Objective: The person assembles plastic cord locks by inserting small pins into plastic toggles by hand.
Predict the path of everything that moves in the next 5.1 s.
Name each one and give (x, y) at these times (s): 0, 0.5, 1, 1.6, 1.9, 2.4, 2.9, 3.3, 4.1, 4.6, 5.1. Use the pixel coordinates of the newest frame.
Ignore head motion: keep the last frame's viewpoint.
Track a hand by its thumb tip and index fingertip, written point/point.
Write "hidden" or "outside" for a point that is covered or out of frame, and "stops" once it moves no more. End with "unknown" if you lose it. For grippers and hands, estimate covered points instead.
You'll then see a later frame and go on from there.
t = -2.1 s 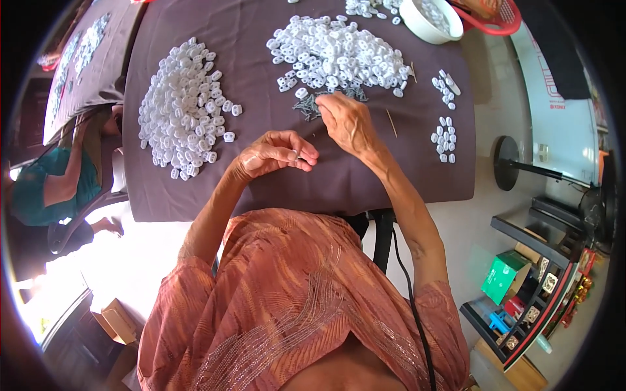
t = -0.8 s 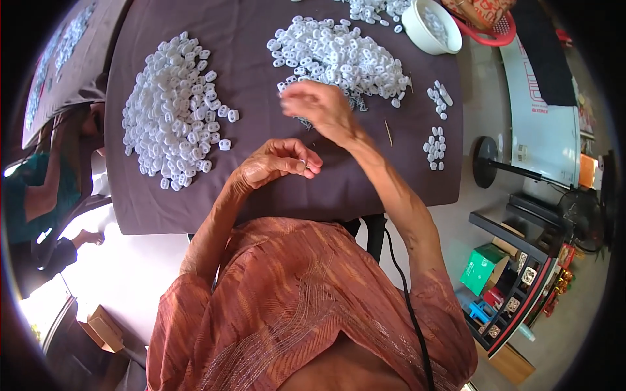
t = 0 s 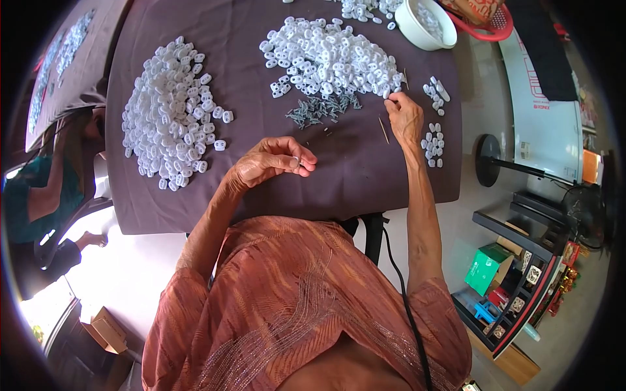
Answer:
white plastic toggle half: (295, 159) hidden hidden (340, 88) (356, 69) (370, 46) (368, 48) stops
white plastic toggle half: (388, 101) (388, 94) (376, 99) (354, 83) (378, 68) (396, 51) (388, 51) (398, 59) (393, 49) (390, 47) (387, 49)
right hand: (386, 101)/(391, 96) (388, 96)/(391, 90) (380, 98)/(371, 101) (363, 87)/(357, 80) (389, 68)/(379, 62) (408, 51)/(399, 46) (397, 56)/(387, 49) (400, 63)/(398, 52) (399, 57)/(395, 38) (398, 55)/(396, 35) (394, 58)/(392, 37)

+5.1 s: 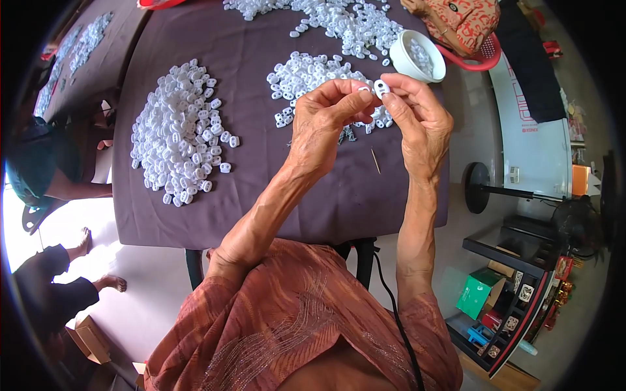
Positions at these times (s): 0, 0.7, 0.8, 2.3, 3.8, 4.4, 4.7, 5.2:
white plastic toggle half: (364, 90) (366, 92) (366, 92) (370, 104) (369, 115) (366, 123) stops
white plastic toggle half: (381, 89) (378, 93) (377, 93) (376, 100) (373, 114) (369, 123) stops
left hand: (365, 94)/(367, 93) (366, 93)/(367, 94) (366, 94)/(367, 95) (358, 95)/(363, 104) (361, 104)/(364, 113) (359, 111)/(363, 118) stops
right hand: (387, 96)/(386, 77) (382, 101)/(382, 85) (381, 101)/(382, 86) (373, 110)/(379, 89) (365, 121)/(373, 105) (365, 125)/(374, 123) (364, 128)/(374, 126) (361, 129)/(371, 126)

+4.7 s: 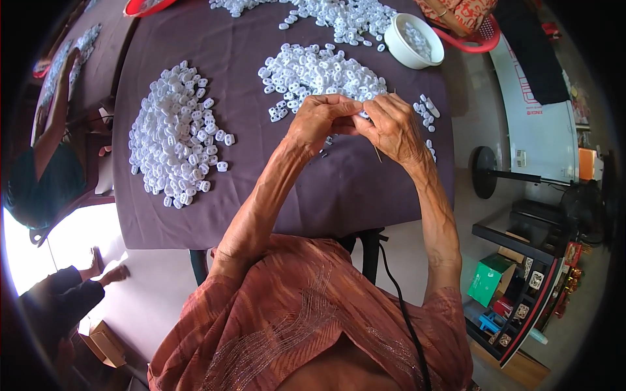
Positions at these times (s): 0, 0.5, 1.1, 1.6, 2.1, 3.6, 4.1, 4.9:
left hand: (354, 102)/(359, 109) (351, 101)/(357, 107) (354, 104)/(359, 112) (348, 98)/(353, 104) (203, 106)/(202, 104) (308, 113)/(308, 113) stops
right hand: (360, 117)/(371, 114) (357, 118)/(367, 114) (360, 120)/(369, 116) (350, 123)/(359, 103) (377, 140)/(385, 133) (356, 130)/(357, 128) (346, 128)/(348, 126) (350, 131)/(351, 130)

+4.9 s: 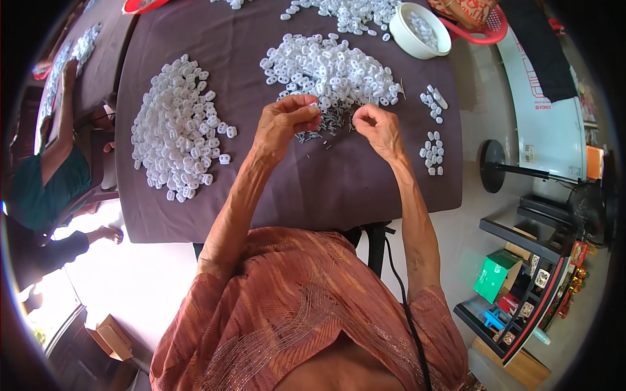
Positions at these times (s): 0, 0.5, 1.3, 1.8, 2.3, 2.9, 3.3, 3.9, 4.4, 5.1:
white plastic toggle half: (314, 106) (351, 97) (357, 94) (356, 95) (331, 67) (329, 54) (322, 47) (321, 59) (345, 48) (345, 55)
small grey metal pin: hidden (358, 98) (367, 92) (363, 96) hidden hidden hidden hidden hidden (355, 55)
white plastic toggle half: hidden hidden hidden hidden hidden hidden hidden hidden (362, 43) (378, 54)
left hand: (315, 106)/(317, 102) (350, 100)/(353, 93) (359, 100)/(361, 94) (356, 100)/(360, 95) (333, 72)/(335, 64) (331, 58)/(334, 54) (323, 51)/(326, 44) (321, 63)/(324, 59) (343, 51)/(347, 47) (348, 56)/(351, 55)
right hand: (357, 121)/(358, 121) (370, 101)/(365, 96) (373, 96)/(373, 82) (368, 97)/(366, 83) (396, 101)/(395, 95) (369, 115)/(373, 110) (351, 92)/(352, 86) (335, 86)/(338, 90) (368, 52)/(372, 41) (384, 57)/(381, 46)

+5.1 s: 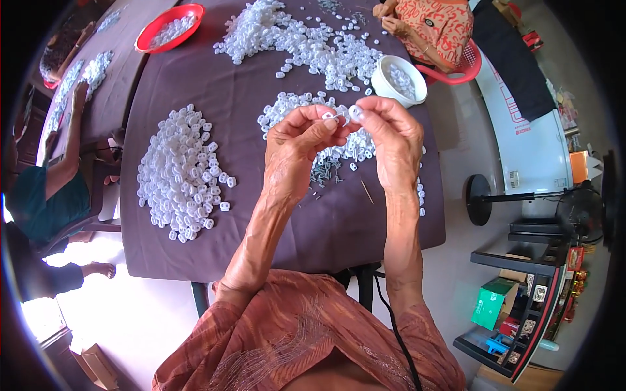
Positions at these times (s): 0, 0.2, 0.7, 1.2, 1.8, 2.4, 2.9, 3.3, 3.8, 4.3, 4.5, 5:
white plastic toggle half: (329, 116) (337, 118) (338, 119) (340, 120) (341, 122) (348, 132) (351, 140) (354, 143) (354, 148) (357, 144) (356, 141) (358, 138)
white plastic toggle half: (356, 113) (359, 111) (355, 112) (351, 114) (346, 119) (354, 127) (356, 136) (359, 138) (360, 138) (361, 140) (361, 137) (375, 131)
left hand: (331, 117)/(334, 116) (340, 120)/(341, 118) (342, 122)/(343, 120) (343, 124)/(342, 120) (336, 120)/(339, 123) (335, 115)/(343, 126) (345, 126)/(348, 135) (346, 131)/(351, 138) (349, 134)/(353, 140) (358, 146)/(357, 144) (358, 145)/(357, 144) (358, 140)/(358, 140)
right hand: (361, 116)/(358, 106) (367, 112)/(364, 102) (362, 115)/(364, 103) (358, 118)/(359, 106) (347, 129)/(351, 113) (348, 139)/(356, 116) (351, 146)/(356, 125) (348, 150)/(357, 126) (359, 146)/(364, 134) (370, 140)/(369, 134) (370, 138)/(369, 132) (382, 135)/(385, 126)

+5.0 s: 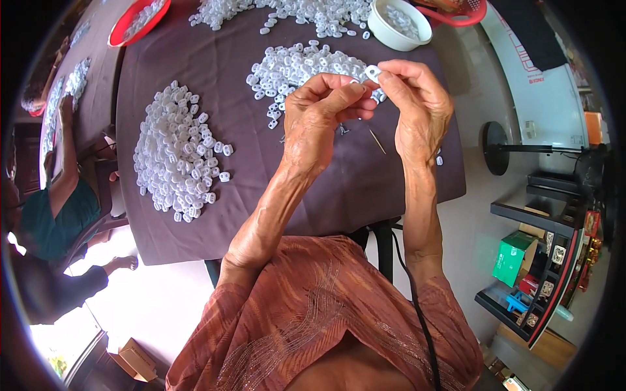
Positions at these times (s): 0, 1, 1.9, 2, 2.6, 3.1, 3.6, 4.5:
white plastic toggle half: (355, 83) (360, 83) (358, 82) (360, 82) (358, 82) (357, 92) (356, 94) (351, 103)
white plastic toggle half: (374, 73) (372, 74) (365, 76) (366, 77) (362, 76) (362, 84) (361, 88) (356, 98)
left hand: (355, 85)/(356, 86) (362, 86)/(361, 88) (357, 84)/(357, 85) (358, 84)/(359, 86) (356, 83)/(358, 83) (348, 81)/(355, 88) (345, 80)/(352, 88) (345, 89)/(347, 97)
right hand: (383, 76)/(385, 66) (381, 78)/(382, 66) (377, 80)/(375, 70) (376, 80)/(375, 70) (372, 80)/(371, 71) (370, 85)/(367, 77) (349, 103)/(359, 74) (346, 111)/(360, 96)

